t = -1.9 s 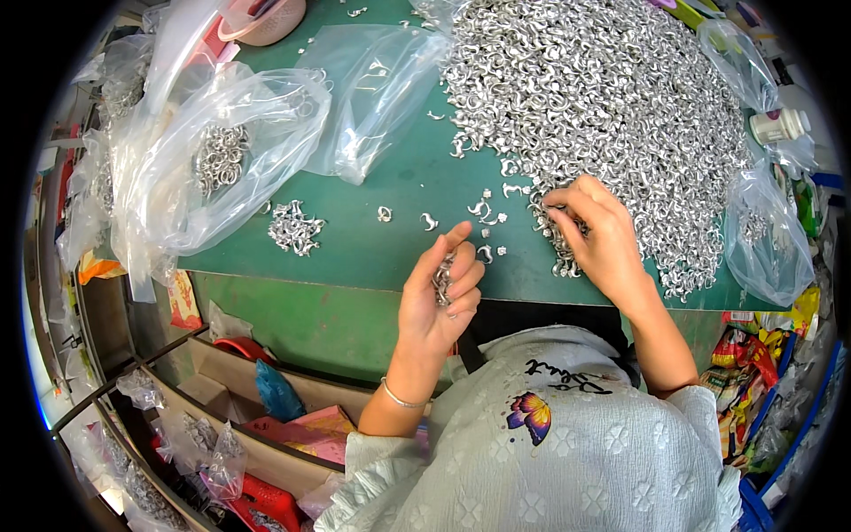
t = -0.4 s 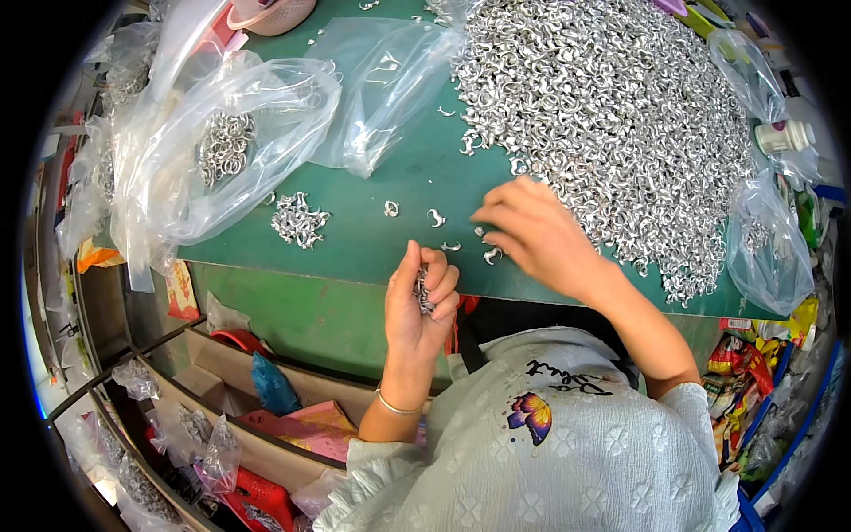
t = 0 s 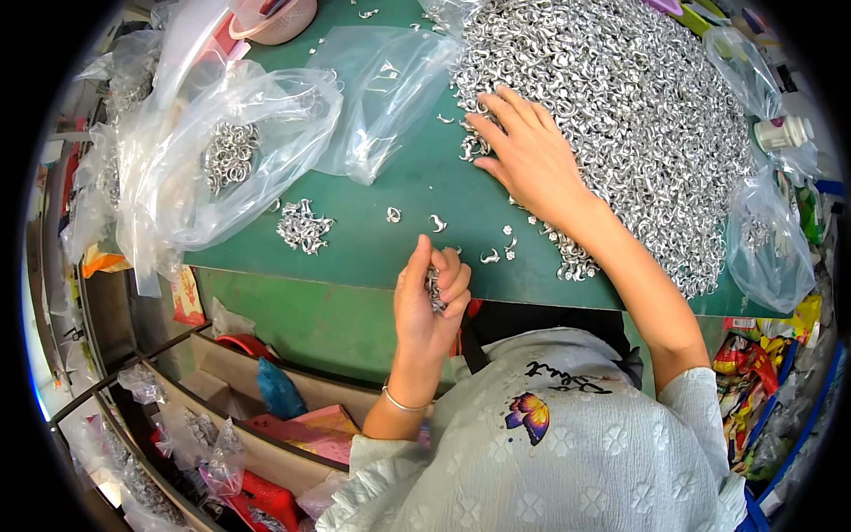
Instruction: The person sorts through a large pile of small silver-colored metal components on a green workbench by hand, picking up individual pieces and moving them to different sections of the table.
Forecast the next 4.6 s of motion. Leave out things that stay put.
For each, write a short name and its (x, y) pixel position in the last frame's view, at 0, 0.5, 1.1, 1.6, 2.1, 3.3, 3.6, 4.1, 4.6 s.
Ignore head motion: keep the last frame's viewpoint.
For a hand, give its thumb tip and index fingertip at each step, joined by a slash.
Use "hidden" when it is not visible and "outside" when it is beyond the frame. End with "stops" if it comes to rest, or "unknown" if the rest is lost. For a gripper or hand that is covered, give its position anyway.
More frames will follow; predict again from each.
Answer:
handful of silver metal pieces: (435, 290) (435, 288) (442, 290) (437, 278) (456, 280) stops
small bunch of curved silver pieces: hidden hidden hidden (554, 183) hidden (535, 202) (533, 201) (528, 205) (523, 209)
left hand: (412, 240)/(435, 269) (419, 240)/(441, 260) (430, 243)/(454, 261) (463, 251)/(478, 246) (489, 262)/(489, 256) (483, 260)/(486, 254) stops
right hand: (485, 163)/(477, 126) (501, 243)/(497, 201) (518, 257)/(516, 232) (524, 180)/(517, 180) (513, 206)/(516, 198) (516, 204)/(519, 199) (510, 202)/(514, 188) (501, 220)/(507, 210) (507, 214)/(508, 205)

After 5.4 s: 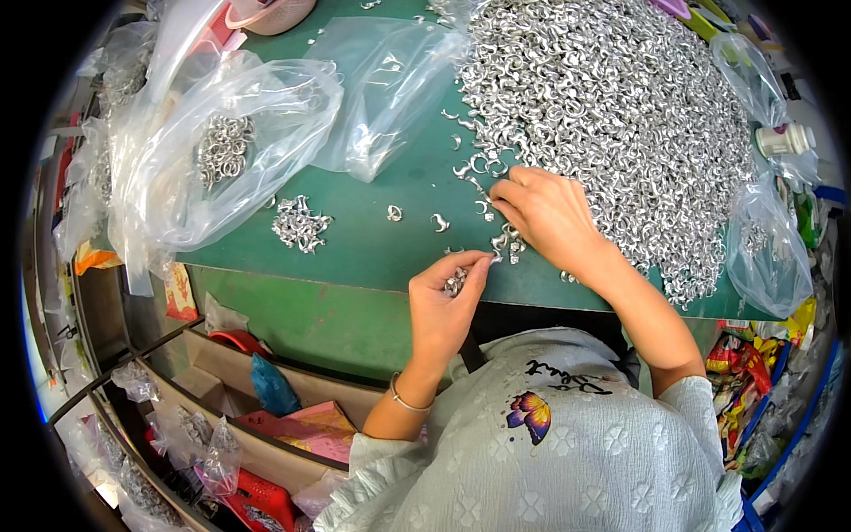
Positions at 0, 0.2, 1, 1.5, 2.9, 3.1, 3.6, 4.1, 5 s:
small bunch of curved silver pieces: (531, 194) (532, 190) (548, 191) hidden (524, 228) (564, 222) hidden hidden hidden
right hand: (505, 204)/(506, 199) (510, 201)/(512, 202) (548, 169)/(533, 182) (513, 240)/(511, 230) (518, 232)/(520, 221) (529, 223)/(530, 218) (544, 210)/(533, 228) (544, 221)/(536, 213) (543, 253)/(537, 234)

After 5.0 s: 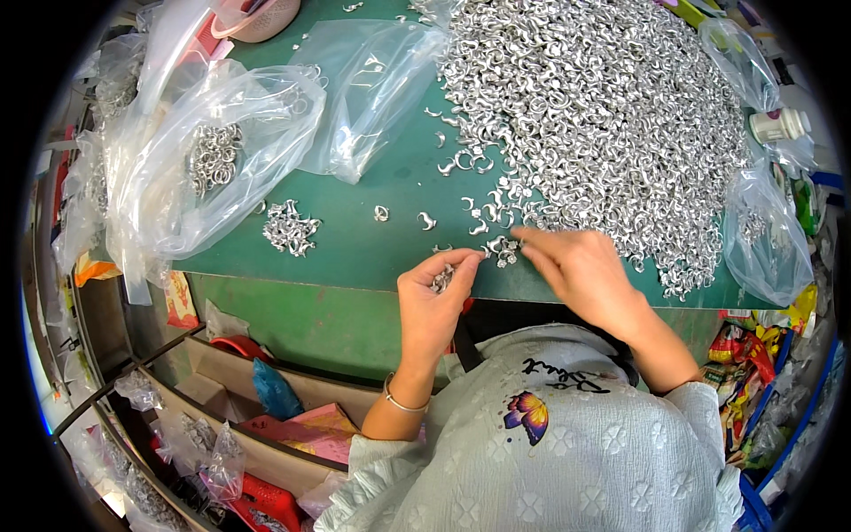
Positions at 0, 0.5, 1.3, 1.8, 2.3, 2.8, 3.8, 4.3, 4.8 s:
handful of silver metal pieces: (441, 279) (442, 280) (441, 279) (444, 277) (459, 278) stops
small bunch of curved silver pieces: hidden (542, 209) hidden hidden hidden hidden hidden (601, 212) (561, 244)
right hand: (533, 247)/(526, 228) (528, 220)/(536, 200) (521, 216)/(522, 199) (532, 243)/(527, 213) (528, 279)/(522, 241) (540, 202)/(533, 191) (543, 225)/(547, 225) (572, 210)/(566, 211) (554, 250)/(558, 239)

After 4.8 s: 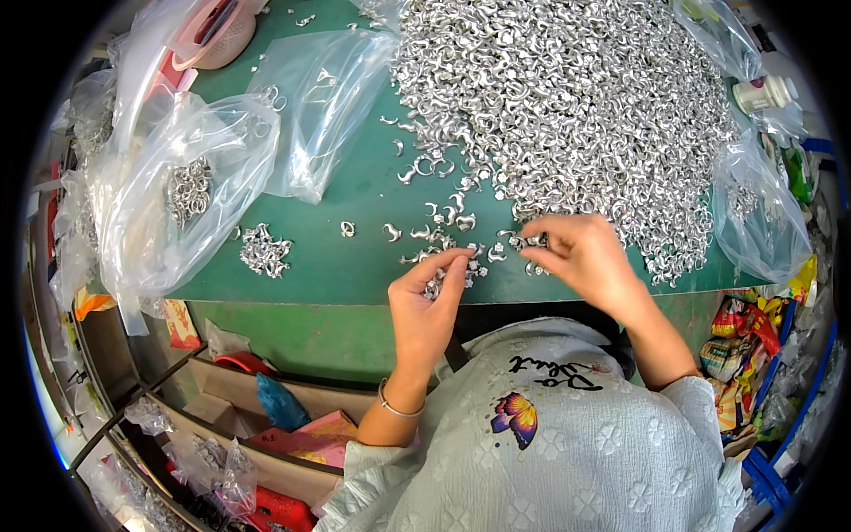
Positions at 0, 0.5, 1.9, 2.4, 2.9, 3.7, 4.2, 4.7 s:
handful of silver metal pieces: (433, 285) (433, 285) (428, 288) (467, 302) (498, 273) (525, 243) (528, 233) (590, 235)
small bunch of curved silver pieces: (536, 241) (551, 241) (562, 233) (544, 230) hidden hidden hidden hidden
left hand: (461, 263)/(465, 254) (459, 263)/(464, 255) (455, 265)/(461, 255) (455, 258)/(487, 255) (479, 216)/(512, 203) (493, 213)/(532, 204) (495, 201)/(527, 194) (591, 232)/(599, 182)
right hand: (529, 248)/(532, 235) (521, 247)/(521, 237) (534, 239)/(529, 229) (566, 187)/(534, 210) (513, 262)/(489, 253) (551, 209)/(516, 179) (563, 198)/(526, 170) (577, 199)/(540, 175)

